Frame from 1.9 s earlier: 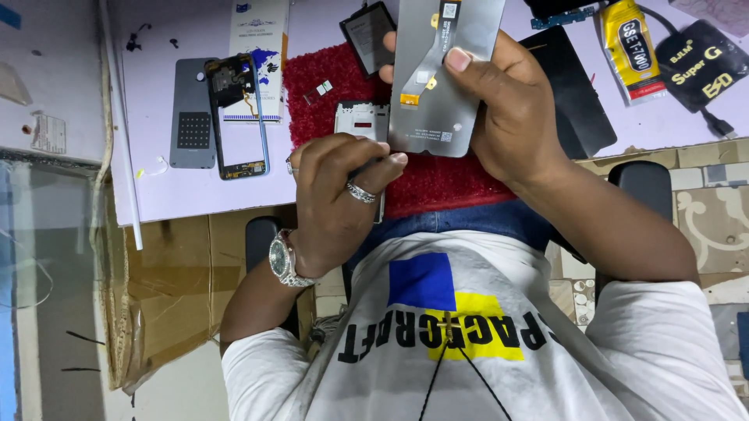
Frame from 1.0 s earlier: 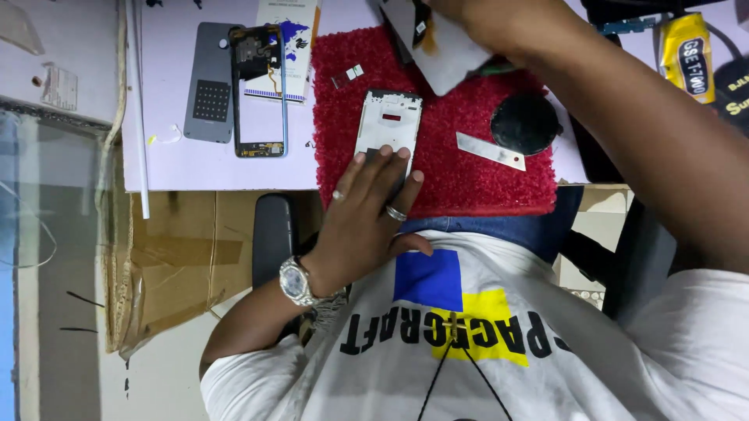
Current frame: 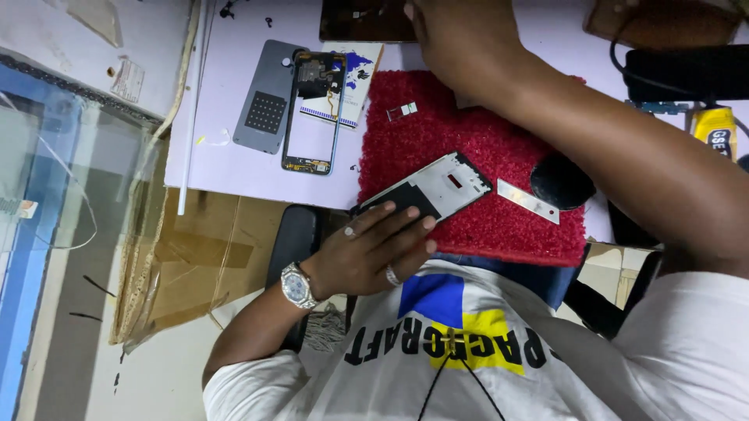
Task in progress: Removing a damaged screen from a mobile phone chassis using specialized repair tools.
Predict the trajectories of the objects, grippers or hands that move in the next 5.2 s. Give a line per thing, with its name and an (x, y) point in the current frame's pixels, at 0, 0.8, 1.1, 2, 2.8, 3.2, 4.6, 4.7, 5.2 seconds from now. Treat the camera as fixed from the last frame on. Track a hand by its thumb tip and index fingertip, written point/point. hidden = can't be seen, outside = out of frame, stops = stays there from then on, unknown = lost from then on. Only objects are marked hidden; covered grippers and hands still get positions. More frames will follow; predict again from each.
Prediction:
phone display panel with flex cable: (367, 19) (406, 50) (406, 50) (406, 50) hidden hidden hidden hidden hidden
black and silver phone chassis: (421, 198) (525, 168) (482, 240) (481, 240) (477, 237) (481, 238) stops
green precision screwdriver: (580, 131) (580, 131) (580, 131) (580, 131) (622, 232) (544, 247) (529, 274) (534, 268) (554, 229)
left hand: (423, 259)/(434, 246) (439, 118)/(482, 57) (418, 194)/(503, 171) (422, 187)/(511, 180) (425, 175)/(513, 174) (429, 177)/(510, 180) (439, 168)/(516, 180) (437, 165)/(520, 179) (446, 168)/(515, 174)
right hand: (422, 4)/(424, 21) (570, 195)/(554, 181) (509, 255)/(499, 203) (545, 190)/(574, 193) (570, 206)/(611, 205) (502, 230)/(531, 221) (479, 265)/(504, 254) (476, 259)/(490, 243) (475, 226)/(493, 215)

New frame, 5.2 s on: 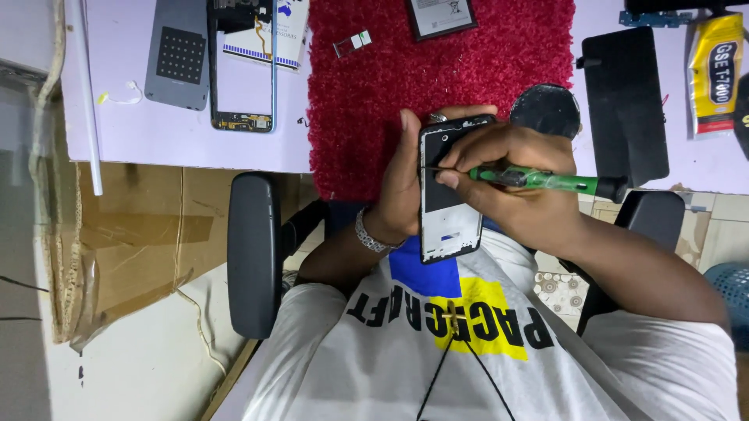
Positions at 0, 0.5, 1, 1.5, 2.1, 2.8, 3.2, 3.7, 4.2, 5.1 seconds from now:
black and silver phone chassis: (453, 189) (453, 187) (449, 186) (449, 185) (451, 184) (452, 184) (443, 182) (444, 182) (443, 183) (434, 168)
green precision screwdriver: (532, 179) (527, 186) (520, 196) (517, 205) (521, 205) (515, 217) (502, 244) (495, 254) (503, 229) (465, 289)
left hand: (405, 112)/(487, 114) (402, 112)/(485, 115) (403, 109)/(483, 111) (407, 108)/(486, 111) (411, 118)/(460, 101) (405, 105)/(482, 101) (402, 103)/(483, 107) (398, 103)/(482, 108) (390, 111)/(479, 109) (370, 119)/(451, 87)
right hand: (441, 182)/(461, 168) (437, 185)/(451, 175) (435, 196)/(440, 185) (434, 195)/(444, 187) (434, 191)/(448, 186) (433, 186)/(441, 189) (423, 217)/(428, 216) (441, 225)/(423, 220) (420, 205)/(436, 203) (421, 219)/(433, 237)

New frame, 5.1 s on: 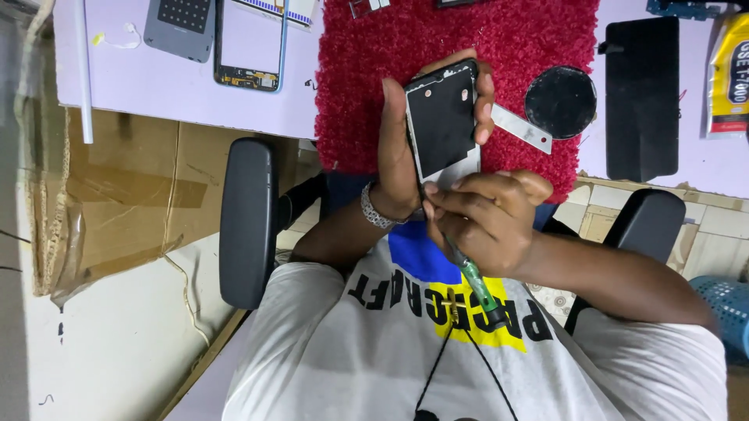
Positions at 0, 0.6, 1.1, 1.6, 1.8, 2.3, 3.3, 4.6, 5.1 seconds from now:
black and silver phone chassis: (447, 141) (444, 143) (440, 141) (440, 142) (443, 147) (475, 137) (557, 88) (433, 135) (433, 134)
green precision screwdriver: (468, 267) (449, 274) (447, 272) (448, 277) (500, 272) (544, 173) (554, 174) (541, 53) (541, 53)
left hand: (387, 83)/(473, 57) (382, 91)/(463, 56) (370, 101)/(448, 55) (367, 104)/(445, 57) (371, 90)/(462, 58) (395, 94)/(481, 13) (476, 109)/(480, 103) (367, 90)/(438, 29) (374, 91)/(443, 35)
right hand: (429, 194)/(439, 213) (426, 205)/(437, 229) (424, 203)/(448, 236) (425, 211)/(444, 233) (452, 209)/(462, 233) (488, 168)/(513, 185) (543, 115)/(537, 136) unknown

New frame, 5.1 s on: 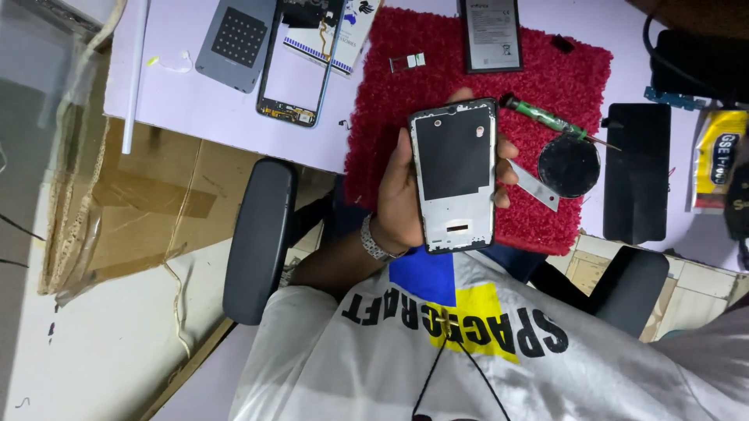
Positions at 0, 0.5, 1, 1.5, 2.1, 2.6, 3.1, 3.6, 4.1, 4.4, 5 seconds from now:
black and silver phone chassis: (454, 177) (449, 165) (439, 165) (436, 200) (398, 172) (430, 178) (459, 189) (458, 200) stops
green precision screwdriver: (552, 122) (552, 122) (552, 122) (552, 122) (552, 122) (552, 122) (542, 116) (575, 170) (530, 211) (538, 203) (537, 206)
green and white toothbrush: hidden hidden (456, 315) (437, 257) (531, 291) (593, 264) (619, 118) stops
left hand: (406, 133)/(472, 93) (394, 122)/(459, 81) (382, 129)/(441, 83) (370, 193)/(404, 140) (323, 153)/(357, 96) (362, 154)/(402, 96) (419, 136)/(482, 104) (435, 139)/(502, 125) (434, 141)/(470, 135) (424, 172)/(433, 145) (429, 171)/(436, 141)

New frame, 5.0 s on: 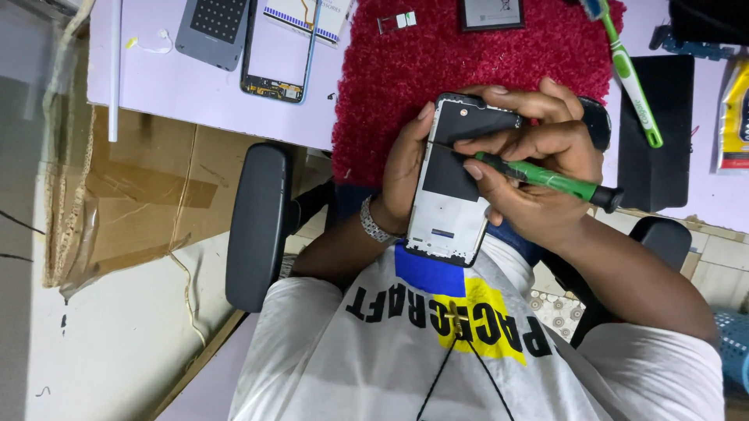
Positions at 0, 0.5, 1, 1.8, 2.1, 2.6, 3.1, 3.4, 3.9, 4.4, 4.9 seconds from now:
green precision screwdriver: (532, 174) (516, 198) (519, 194) (501, 241) (518, 218) (521, 212) (524, 212) (520, 210) (518, 210) (518, 211) (525, 212)
left hand: (424, 149)/(430, 116) (423, 106)/(489, 96) (423, 104)/(491, 94) (419, 118)/(485, 96) (420, 114)/(490, 89) (421, 112)/(487, 92) stops
right hand: (467, 160)/(508, 157) (458, 175)/(486, 180) (458, 173)/(476, 184) (444, 205)/(459, 223) (439, 196)/(465, 183) (444, 180)/(459, 175) (444, 180)/(457, 176) (442, 177)/(448, 175) (444, 173)/(449, 171) (444, 175)/(456, 175) (447, 182)/(458, 179)

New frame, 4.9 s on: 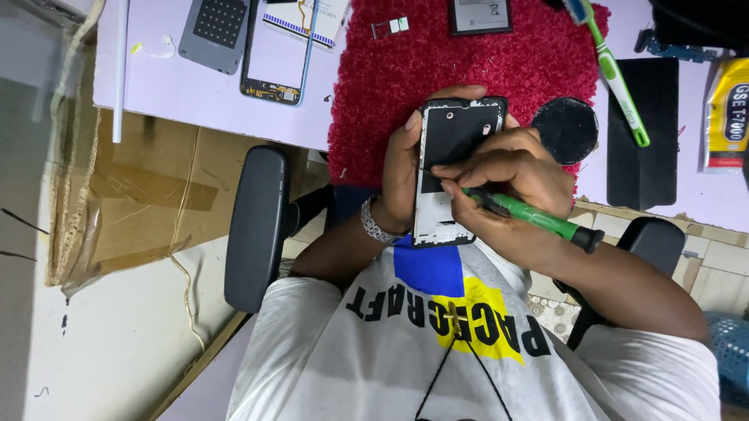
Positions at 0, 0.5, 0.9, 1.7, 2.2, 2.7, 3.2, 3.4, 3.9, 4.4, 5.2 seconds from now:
black and silver phone chassis: (454, 172) (447, 166) (467, 175) (476, 179) (463, 180) (453, 177) (465, 183) (466, 189) (470, 189) (468, 179) (426, 106)
green precision screwdriver: (520, 209) (505, 229) (509, 225) (487, 229) (499, 215) (512, 230) (554, 246) (476, 267) (462, 261) (523, 270) (521, 233)
left hand: (416, 118)/(479, 97) (402, 154)/(449, 99) (432, 165)/(473, 115) (444, 177)/(484, 125) (427, 172)/(465, 123) (414, 166)/(456, 113) (416, 125)/(485, 97) (418, 120)/(496, 106) (416, 116)/(501, 108) (411, 102)/(499, 93) (441, 170)/(463, 116)
right hand: (445, 182)/(455, 179) (462, 193)/(455, 189) (455, 203)/(458, 201) (457, 205)/(465, 215) (470, 204)/(470, 202) (468, 208)/(467, 197) (504, 200)/(486, 182) (456, 221)/(458, 187) (438, 227)/(434, 181) (491, 246)/(466, 195) (487, 264)/(495, 165)

